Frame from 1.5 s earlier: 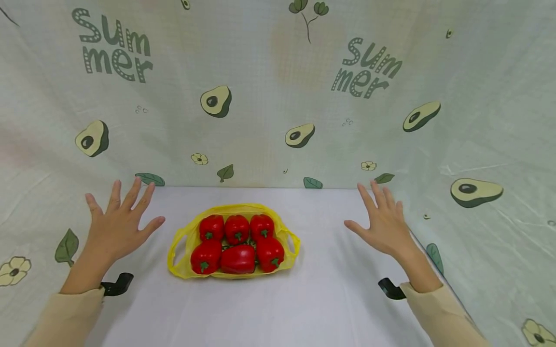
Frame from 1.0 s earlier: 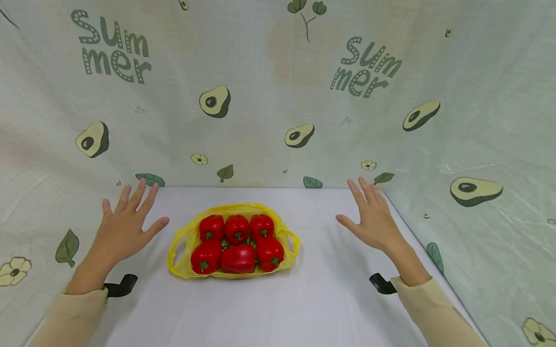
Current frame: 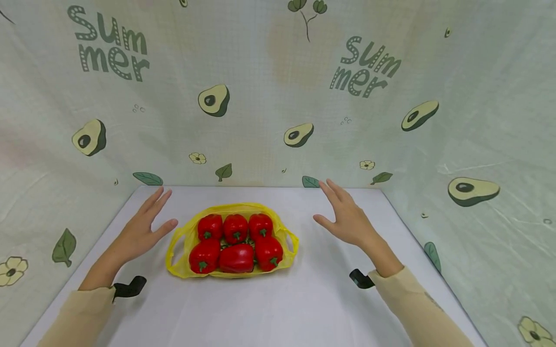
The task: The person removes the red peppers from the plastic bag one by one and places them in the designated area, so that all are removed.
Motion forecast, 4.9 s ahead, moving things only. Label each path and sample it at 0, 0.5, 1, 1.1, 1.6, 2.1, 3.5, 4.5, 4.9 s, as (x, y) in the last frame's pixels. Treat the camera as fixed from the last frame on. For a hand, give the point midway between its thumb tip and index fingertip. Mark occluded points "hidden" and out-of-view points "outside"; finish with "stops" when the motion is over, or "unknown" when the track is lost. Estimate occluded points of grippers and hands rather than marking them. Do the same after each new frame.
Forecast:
left hand: (171, 208) (177, 215) (183, 225) (183, 226) (184, 232) (189, 239) (191, 246) stops
right hand: (320, 201) (309, 204) (300, 209) (298, 210) (290, 216) (282, 222) (269, 236) (262, 247) (262, 249)

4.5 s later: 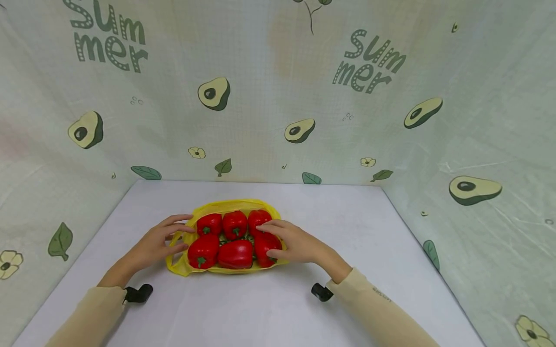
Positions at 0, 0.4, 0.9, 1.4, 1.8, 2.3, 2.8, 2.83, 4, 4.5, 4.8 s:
red bell pepper: (268, 250) (268, 250) (268, 250) (268, 249) (267, 249) (268, 246) (279, 227) (281, 225) (313, 206) (315, 210) (315, 210)
right hand: (262, 244) (262, 246) (265, 250) (265, 249) (266, 249) (266, 244) (278, 226) (280, 224) (314, 204) stops

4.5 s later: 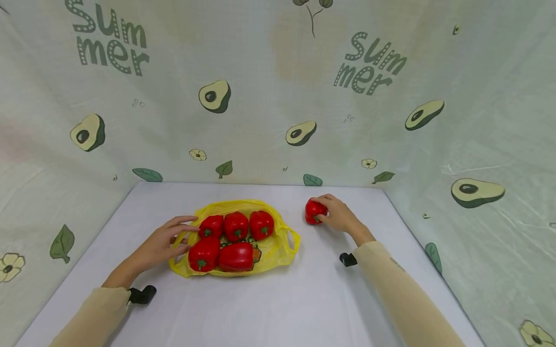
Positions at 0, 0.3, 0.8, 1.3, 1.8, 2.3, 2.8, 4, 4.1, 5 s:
right hand: (316, 209) (318, 209) (319, 209) (314, 200) (288, 205) (265, 223) (248, 245) (241, 262) (241, 262) (241, 257)

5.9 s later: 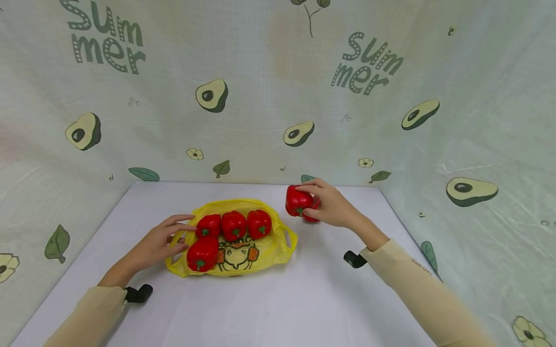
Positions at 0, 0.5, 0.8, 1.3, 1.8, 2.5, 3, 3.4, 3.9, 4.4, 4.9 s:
red bell pepper: (300, 201) (333, 192) (342, 194) (347, 203) (343, 210) stops
right hand: (301, 202) (337, 192) (347, 194) (351, 203) (349, 209) (347, 210) (345, 211) (343, 201) (317, 194) (282, 199) (243, 218)

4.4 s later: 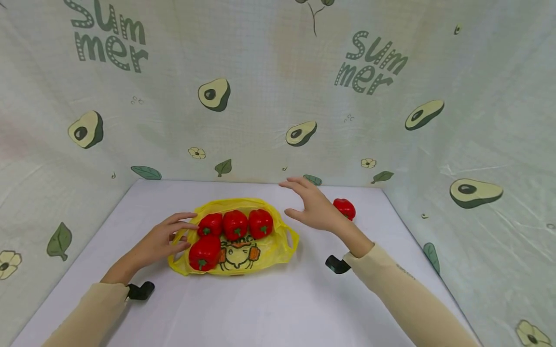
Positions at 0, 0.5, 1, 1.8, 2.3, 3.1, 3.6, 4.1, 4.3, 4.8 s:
red bell pepper: (204, 254) (204, 254) (204, 254) (204, 254) (205, 255) (209, 255) (240, 238) (295, 208) (316, 198) (355, 190)
right hand: (284, 199) (244, 218) (219, 238) (204, 256) (203, 257) (208, 257) (240, 239) (298, 209) (321, 199) (363, 190)

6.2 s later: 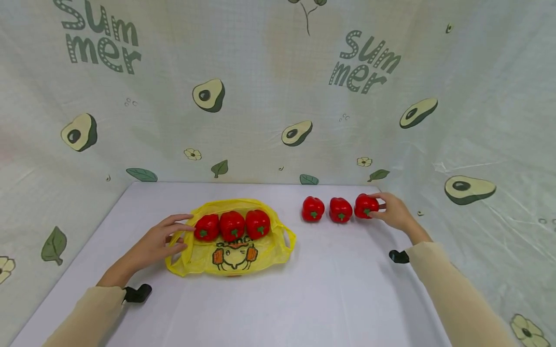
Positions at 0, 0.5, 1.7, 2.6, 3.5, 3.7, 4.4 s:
right hand: (374, 207) (373, 212) (364, 197) (291, 197) (255, 221) (255, 224) (256, 226)

